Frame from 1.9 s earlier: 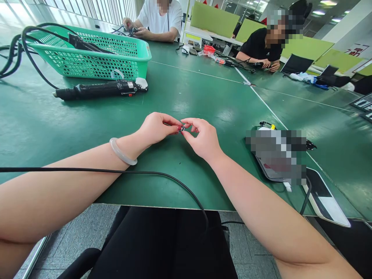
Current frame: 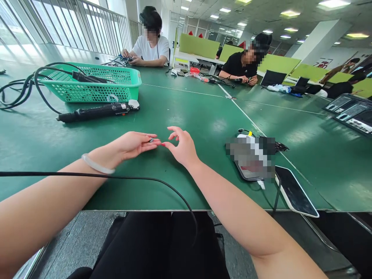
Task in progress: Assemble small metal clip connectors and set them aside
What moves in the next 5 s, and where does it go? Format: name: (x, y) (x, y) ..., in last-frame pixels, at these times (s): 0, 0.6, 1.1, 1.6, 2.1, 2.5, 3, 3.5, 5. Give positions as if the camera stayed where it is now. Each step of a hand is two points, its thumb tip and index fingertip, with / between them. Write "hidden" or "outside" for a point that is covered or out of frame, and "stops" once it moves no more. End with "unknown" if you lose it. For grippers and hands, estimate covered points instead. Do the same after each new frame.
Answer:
small metal connector body: (152, 140) (85, 137) (85, 139) (86, 142) (112, 137) (133, 133) (158, 128) (167, 136) (167, 137)
small rectangular metal clip: hidden (99, 141) (99, 141) (99, 141) (161, 140) (166, 149) stops
left hand: (150, 139)/(156, 137) (93, 138)/(89, 140) (93, 139)/(94, 139) (94, 133)/(93, 132) (165, 128)/(165, 129) (168, 126)/(171, 127) (160, 127)/(164, 124) (170, 140)/(173, 131) (169, 141)/(173, 130)
right hand: (164, 142)/(167, 130) (170, 139)/(172, 128) (171, 138)/(172, 129) (172, 140)/(171, 129) (173, 141)/(169, 135) (167, 144)/(165, 137) (170, 139)/(169, 140) (170, 135)/(171, 139) (170, 134)/(173, 141)

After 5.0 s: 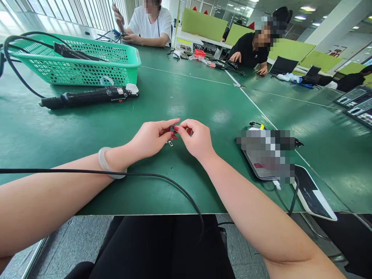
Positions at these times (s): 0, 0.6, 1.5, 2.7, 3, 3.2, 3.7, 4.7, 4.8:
small metal connector body: (173, 129) (161, 122) (168, 127) (161, 124) (164, 127) (170, 131) stops
left hand: (175, 135)/(179, 121) (165, 124)/(167, 118) (165, 125)/(171, 125) (158, 121)/(161, 120) (163, 125)/(164, 123) (170, 130)/(169, 128) stops
right hand: (177, 126)/(180, 135) (173, 136)/(169, 134) (178, 128)/(174, 133) (167, 141)/(165, 143) (172, 132)/(169, 135) (175, 127)/(173, 130) (173, 127)/(171, 130) (176, 128)/(171, 130) (177, 128)/(171, 130)

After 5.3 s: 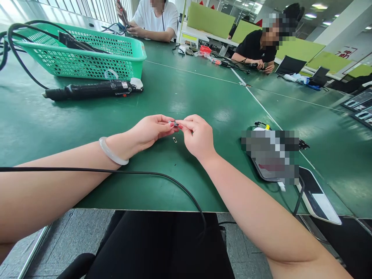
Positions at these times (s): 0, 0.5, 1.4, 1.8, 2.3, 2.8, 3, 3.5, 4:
small rectangular metal clip: (174, 139) (173, 138) (180, 137) (180, 130) hidden hidden hidden hidden hidden
left hand: (174, 124)/(175, 122) (169, 123)/(169, 119) (172, 127)/(171, 121) (177, 136)/(176, 127) stops
right hand: (182, 124)/(173, 124) (176, 139)/(173, 138) (184, 136)/(183, 138) (185, 128)/(182, 131) (180, 131)/(178, 135) (181, 131)/(177, 135) (183, 129)/(178, 133) (180, 133)/(177, 131) (179, 133)/(177, 129)

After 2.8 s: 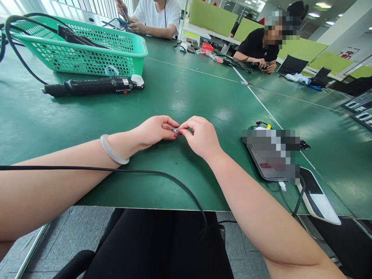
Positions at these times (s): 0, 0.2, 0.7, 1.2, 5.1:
left hand: (178, 137)/(179, 128) (178, 136)/(178, 127) (179, 135)/(178, 126) (178, 134)/(178, 126) (109, 117)/(109, 120)
right hand: (182, 129)/(178, 133) (184, 127)/(179, 131) (181, 131)/(178, 129) (181, 131)/(179, 127) (187, 126)/(185, 125)

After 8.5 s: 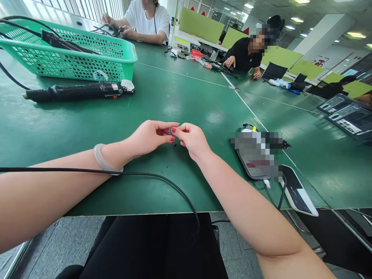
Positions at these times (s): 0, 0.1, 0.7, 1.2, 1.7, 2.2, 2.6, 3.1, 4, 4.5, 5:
small metal connector body: (171, 131) (172, 132) (165, 126) (168, 128) (169, 128) (169, 129) (159, 123) (163, 124) (170, 130) stops
left hand: (176, 140)/(180, 126) (177, 140)/(180, 127) (166, 123)/(169, 120) (172, 128)/(169, 125) (173, 133)/(168, 125) (171, 131)/(170, 124) (162, 125)/(159, 119) (164, 126)/(165, 120) (171, 133)/(174, 129) stops
right hand: (169, 127)/(178, 134) (170, 127)/(178, 135) (177, 143)/(176, 145) (175, 132)/(175, 137) (176, 129)/(176, 136) (174, 129)/(177, 131) (170, 136)/(166, 137) (174, 127)/(170, 130) (179, 125)/(168, 128) (176, 127)/(167, 130) (179, 128)/(168, 131)

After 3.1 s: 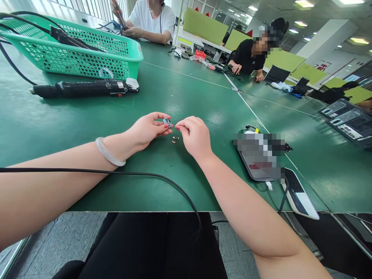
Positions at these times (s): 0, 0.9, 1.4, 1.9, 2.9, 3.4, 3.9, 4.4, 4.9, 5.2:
small metal connector body: (167, 123) (174, 129) (173, 130) (174, 130) (174, 129) (164, 120) (167, 124) (168, 124) (174, 130) (175, 132)
left hand: (168, 125)/(169, 119) (175, 132)/(178, 128) (174, 131)/(178, 128) (173, 132)/(179, 128) (172, 132)/(178, 128) (164, 123)/(166, 117) (168, 125)/(170, 121) (169, 126)/(171, 122) (173, 131)/(177, 127) (175, 133)/(180, 132)
right hand: (179, 126)/(174, 129) (183, 124)/(172, 127) (181, 126)/(172, 129) (183, 127)/(172, 130) (187, 129)/(173, 129) (177, 136)/(173, 137) (177, 138)/(175, 142) (175, 137)/(174, 142) (184, 128)/(181, 134) (181, 129)/(177, 136)

